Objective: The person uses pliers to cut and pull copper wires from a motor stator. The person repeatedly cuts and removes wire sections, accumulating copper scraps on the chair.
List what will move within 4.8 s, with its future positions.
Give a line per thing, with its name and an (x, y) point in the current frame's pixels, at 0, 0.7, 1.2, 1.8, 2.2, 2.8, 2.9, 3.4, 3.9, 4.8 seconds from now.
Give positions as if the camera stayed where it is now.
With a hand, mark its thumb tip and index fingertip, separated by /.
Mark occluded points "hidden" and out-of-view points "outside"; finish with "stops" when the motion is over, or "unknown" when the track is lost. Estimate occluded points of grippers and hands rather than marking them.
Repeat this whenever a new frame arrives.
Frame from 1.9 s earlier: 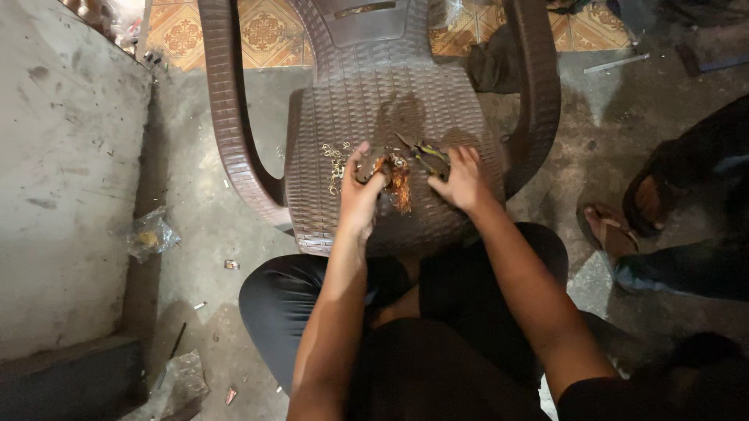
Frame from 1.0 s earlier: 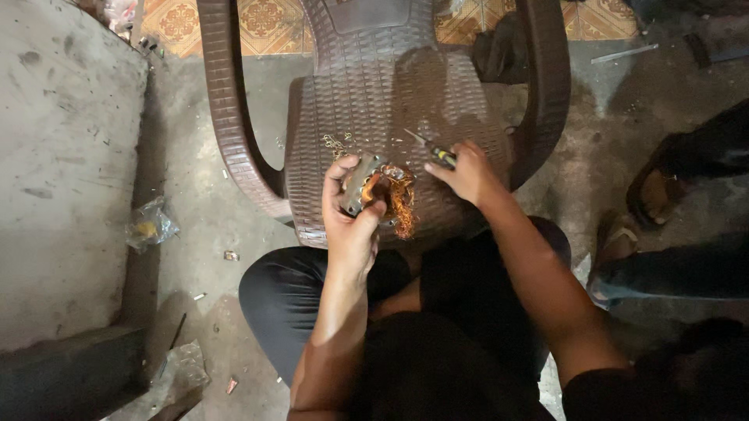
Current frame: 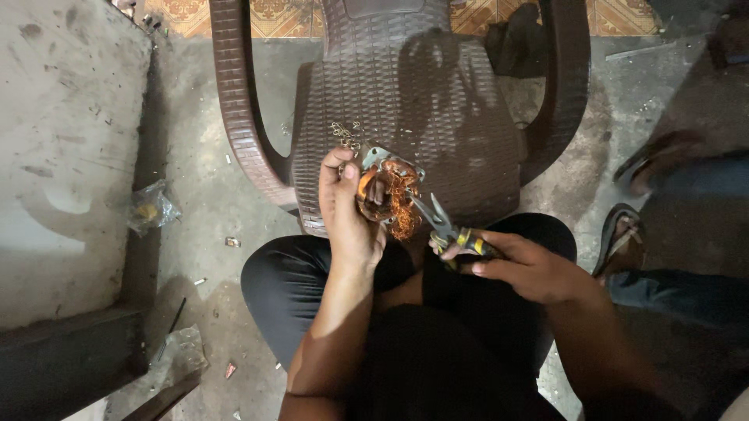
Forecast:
motor stator with copper windings: (387, 186) (384, 184) (385, 185) (383, 186) (382, 184) (404, 181) (410, 185) (410, 195) (411, 207) (422, 211)
yellow and black needle-nose pliers: (451, 233) (449, 221) (438, 227) (442, 225) (447, 228) (451, 232) (451, 234) (445, 235) (446, 241) (449, 254)
left hand: (349, 166)/(349, 155) (376, 174)/(356, 160) (392, 183)/(363, 166) (389, 179)/(357, 173) (388, 179)/(356, 174) (383, 167)/(372, 160) (391, 167)/(381, 161) (391, 217)/(381, 198) (400, 245)/(380, 218) (451, 265)/(408, 239)
right hand: (475, 270)/(447, 252) (463, 252)/(443, 240) (429, 260)/(431, 255) (439, 256)/(453, 224) (460, 266)/(426, 237) (464, 267)/(443, 226) (461, 268)/(440, 225) (446, 261)/(445, 204) (437, 261)/(446, 205) (423, 268)/(424, 256)

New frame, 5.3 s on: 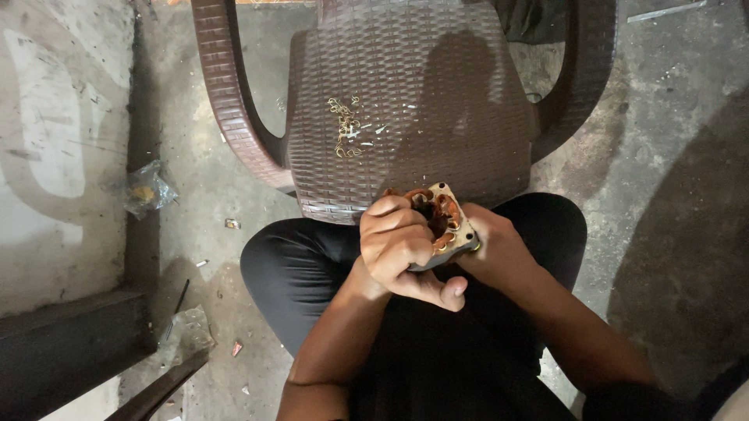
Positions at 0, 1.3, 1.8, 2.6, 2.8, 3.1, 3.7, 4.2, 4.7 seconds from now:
motor stator with copper windings: (439, 223) (456, 225) (451, 232) (440, 222) (440, 222) (440, 219) (443, 215) stops
yellow and black needle-nose pliers: (475, 247) (491, 193) (477, 196) (468, 260) (466, 260) (471, 249) (474, 239) (471, 248) (464, 247)
left hand: (465, 277)/(420, 257) (470, 307)/(450, 244) (450, 262)/(433, 244) (432, 253)/(420, 238) (436, 252)/(425, 238) (445, 251)/(423, 240) (452, 248)/(426, 239) (460, 255)/(427, 237) (450, 259)/(423, 226)
right hand: (442, 244)/(449, 225) (482, 217)/(453, 221) (480, 219)/(446, 217) (477, 283)/(440, 257) (468, 279)/(439, 254) (466, 268)/(440, 232) (459, 250)/(452, 210) (458, 261)/(439, 243) (461, 268)/(430, 241)

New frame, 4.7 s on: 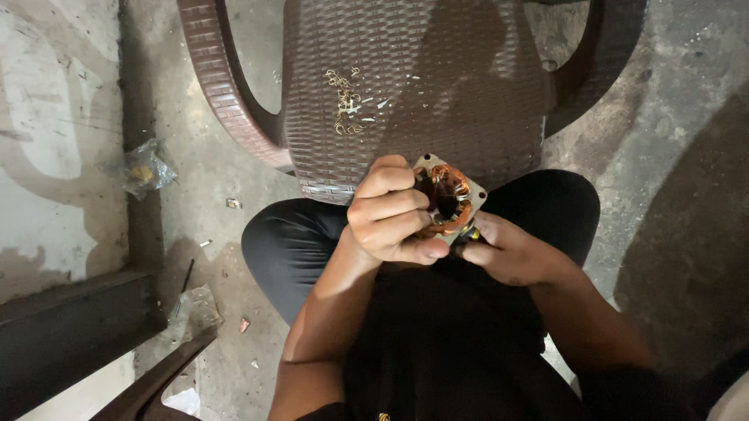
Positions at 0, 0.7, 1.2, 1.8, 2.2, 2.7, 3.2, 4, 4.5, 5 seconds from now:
motor stator with copper windings: (446, 200) (448, 208) (446, 220) (448, 217) (452, 217) (442, 222) (438, 217) (449, 221) (442, 217) (438, 217)
left hand: (455, 253)/(426, 216) (440, 268)/(421, 226) (427, 263)/(419, 233) (445, 291)/(423, 237) (455, 290)/(423, 238) (438, 281)/(417, 238) (439, 289)/(415, 236) (452, 303)/(413, 243) (445, 291)/(414, 238) (442, 288)/(412, 236)
right hand: (465, 255)/(433, 227) (433, 257)/(420, 210) (423, 244)/(428, 222) (447, 249)/(432, 231) (438, 252)/(429, 242) (426, 244)/(429, 217) (437, 237)/(434, 211) (452, 262)/(430, 251) (426, 265)/(423, 237) (439, 227)/(446, 216)

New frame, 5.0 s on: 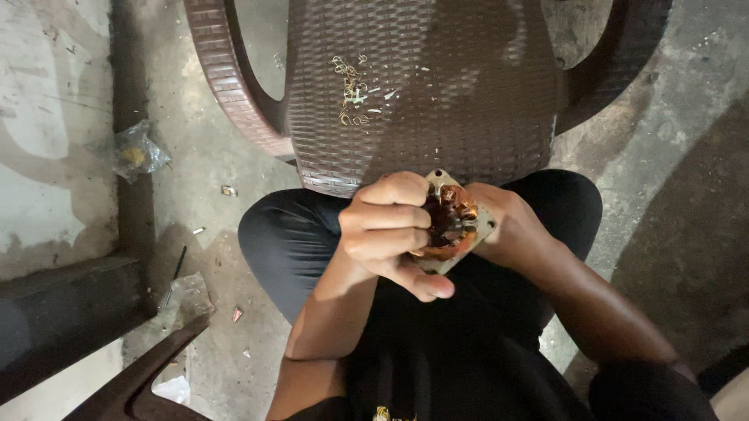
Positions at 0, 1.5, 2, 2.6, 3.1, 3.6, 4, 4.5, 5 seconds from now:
motor stator with copper windings: (451, 221) (450, 209) (445, 206) (446, 208) (442, 205) (449, 204) (448, 203) (448, 204) (446, 215)
left hand: (453, 296)/(421, 239) (469, 268)/(430, 231) (467, 266)/(430, 228) (469, 265)/(423, 233) (462, 262)/(422, 226) (467, 258)/(428, 229) (467, 260)/(417, 230) (469, 254)/(435, 226) (466, 270)/(412, 246)
right hand: (443, 226)/(451, 215) (427, 240)/(426, 210) (436, 244)/(431, 214) (442, 233)/(435, 230) (439, 234)/(429, 219) (434, 235)/(438, 220) (437, 233)/(436, 213) (440, 253)/(432, 230) (533, 242)/(513, 216)

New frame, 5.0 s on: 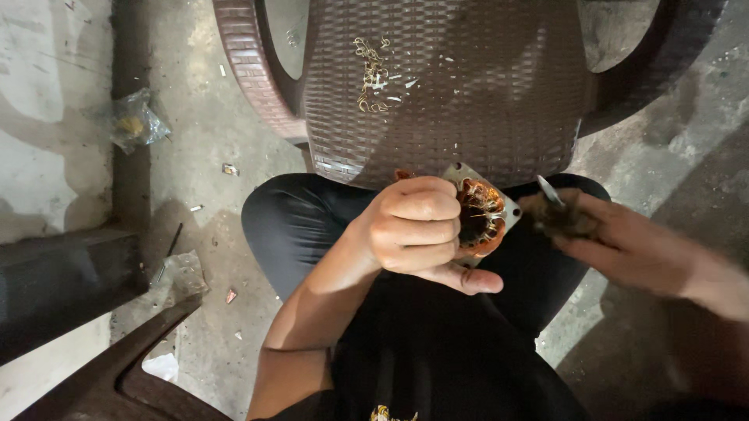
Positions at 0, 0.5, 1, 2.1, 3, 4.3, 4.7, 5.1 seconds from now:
motor stator with copper windings: (480, 216) (485, 215) (494, 218) (494, 214) (502, 222) stops
yellow and black needle-nose pliers: (561, 213) (584, 247) (571, 240) (544, 230) (567, 256) (557, 270) stops
left hand: (497, 275)/(440, 245) (510, 273)/(453, 249) (522, 281)/(462, 256) (519, 267)/(464, 249) (528, 277)/(477, 259) (519, 279)/(468, 262) (517, 284)/(471, 259) (520, 271)/(475, 257)
right hand: (553, 247)/(533, 218) (605, 285)/(590, 265) (584, 280)/(592, 279) (553, 270)/(566, 229) (559, 267)/(555, 282) (574, 293)/(562, 309) (565, 281)/(535, 286) (572, 294)/(554, 308)

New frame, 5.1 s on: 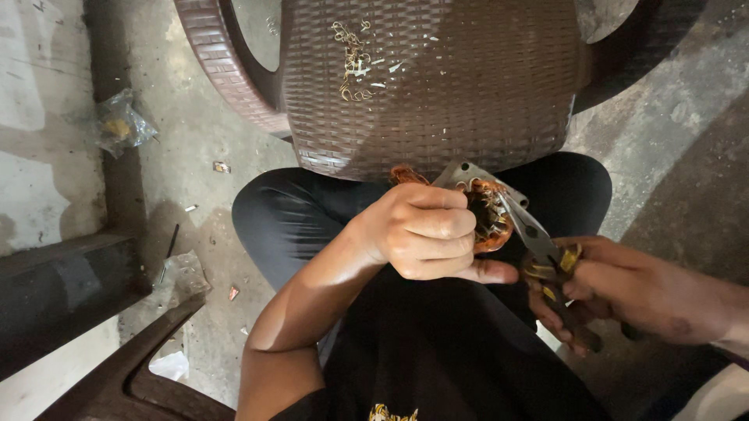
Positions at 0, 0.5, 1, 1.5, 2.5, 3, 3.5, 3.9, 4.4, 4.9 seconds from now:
yellow and black needle-nose pliers: (544, 254) (537, 254) (535, 250) (540, 245) (547, 236) (535, 247) (539, 245) (539, 241) (547, 239) (544, 234)
left hand: (505, 263)/(459, 251) (499, 280)/(457, 246) (499, 290)/(463, 246) (498, 302)/(447, 254) (499, 301)/(444, 251) (502, 269)/(465, 247) (502, 281)/(461, 248) (503, 285)/(463, 247) (508, 295)/(456, 259) (509, 294)/(454, 254)
right hand: (563, 281)/(545, 295) (547, 279)/(524, 283) (541, 273)/(512, 282) (510, 285)/(529, 297) (542, 278)/(536, 268) (545, 275)/(530, 281) (544, 269)/(538, 286) (535, 285)/(541, 284) (544, 290)/(561, 287) (545, 280)/(557, 272)

